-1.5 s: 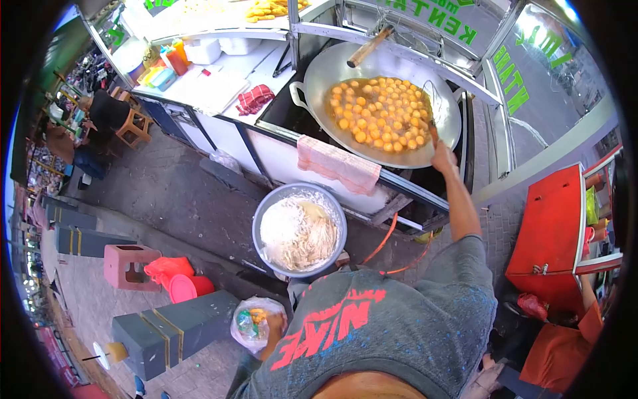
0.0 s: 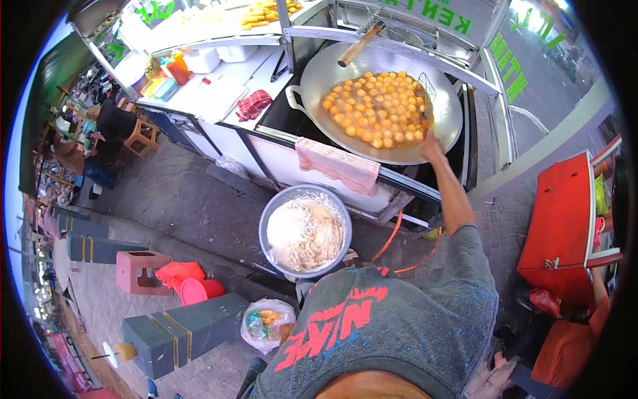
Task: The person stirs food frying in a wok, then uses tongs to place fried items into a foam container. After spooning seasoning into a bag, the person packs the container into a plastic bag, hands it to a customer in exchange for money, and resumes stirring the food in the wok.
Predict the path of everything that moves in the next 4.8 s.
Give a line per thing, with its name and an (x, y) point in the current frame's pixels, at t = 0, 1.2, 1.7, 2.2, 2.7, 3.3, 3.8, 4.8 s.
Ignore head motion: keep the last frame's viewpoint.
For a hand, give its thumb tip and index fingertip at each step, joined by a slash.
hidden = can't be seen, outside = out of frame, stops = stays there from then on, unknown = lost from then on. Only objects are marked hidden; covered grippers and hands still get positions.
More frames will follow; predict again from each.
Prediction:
wire skimmer with wooden handle: (428, 112) (439, 114) (368, 104) (356, 123) (436, 113) (352, 101) (380, 137) (353, 107)
left hand: (293, 321)/(293, 328) (281, 292)/(276, 291) (280, 309)/(286, 316) (283, 277)/(283, 278) (285, 298)/(287, 300) (291, 305)/(292, 309) (286, 283)/(288, 285) (284, 296)/(287, 297)
right hand: (424, 146)/(429, 134) (454, 164)/(454, 139) (363, 128)/(365, 124) (386, 174)/(380, 152) (451, 151)/(450, 134) (364, 132)/(361, 126) (418, 192)/(411, 167) (373, 142)/(371, 130)

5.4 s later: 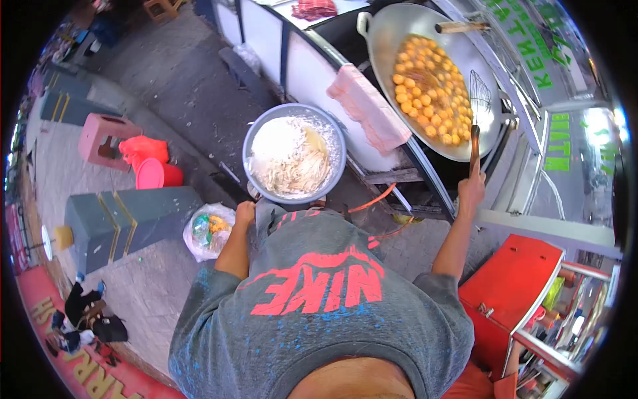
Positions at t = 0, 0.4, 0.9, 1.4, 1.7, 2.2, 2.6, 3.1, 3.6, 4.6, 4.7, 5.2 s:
wire skimmer with wooden handle: (476, 126) (452, 104) (419, 77) (478, 130) (478, 118) (425, 66) (425, 107) (486, 127) (427, 64) (475, 122) (463, 114) (425, 63)
left hand: (253, 201)/(252, 206) (248, 229)/(245, 230) (260, 201)/(259, 203) (268, 194)/(266, 203) (244, 218)/(246, 227) (249, 217)/(251, 223) (260, 199)/(260, 209) (249, 219)/(251, 223) (250, 223)/(252, 228) (241, 213)/(240, 218) (238, 218)/(238, 223) (249, 184)/(249, 187)
right hand: (469, 181)/(479, 158) (434, 118)/(440, 115) (420, 120)/(428, 104) (468, 188)/(479, 166) (463, 149)/(473, 139) (417, 100)/(418, 93) (432, 174)/(437, 151) (473, 162)/(483, 151) (417, 97)/(419, 90) (457, 150)/(465, 142) (443, 135)/(451, 130) (420, 97)/(427, 89)

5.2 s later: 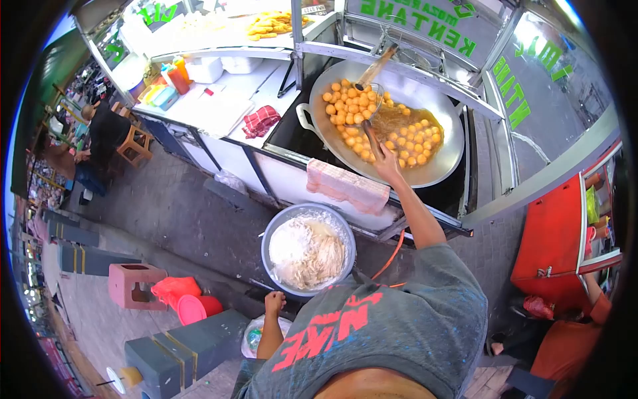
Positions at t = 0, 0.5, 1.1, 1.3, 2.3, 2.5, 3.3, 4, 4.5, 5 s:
wire skimmer with wooden handle: (366, 122) (419, 158) (382, 128) (364, 118) (388, 168) (385, 170) (424, 135) (362, 138) (439, 143) (374, 124)
left hand: (281, 292)/(283, 295) (288, 310)/(290, 313) (289, 320)/(292, 322) (288, 311)/(292, 313) (288, 309)/(290, 311) (290, 309)/(292, 311) (287, 309)/(290, 311) (286, 298)/(290, 304) (286, 297)/(291, 306) (292, 313)/(287, 316)
right hand: (378, 154)/(380, 143) (443, 212)/(439, 188) (377, 153)/(379, 148) (372, 149)/(372, 141) (401, 204)/(405, 188) (399, 206)/(402, 189) (425, 168)/(426, 158) (389, 186)/(386, 165) (455, 191)/(455, 169) (369, 151)/(372, 146)

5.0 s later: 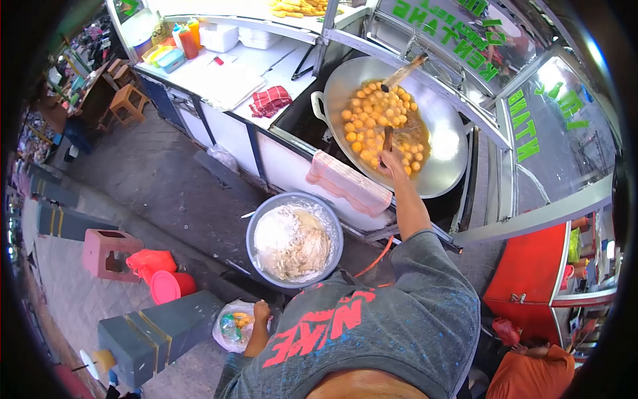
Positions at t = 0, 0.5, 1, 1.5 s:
wire skimmer with wooden handle: (389, 128) (375, 147) (453, 164) (388, 122)
left hand: (271, 303)/(266, 306) (263, 285)/(269, 296) (271, 297)/(272, 307) (277, 298)/(276, 304)
right hand: (379, 154)/(382, 149) (395, 199)/(396, 177) (457, 207)/(462, 187) (379, 151)/(381, 147)

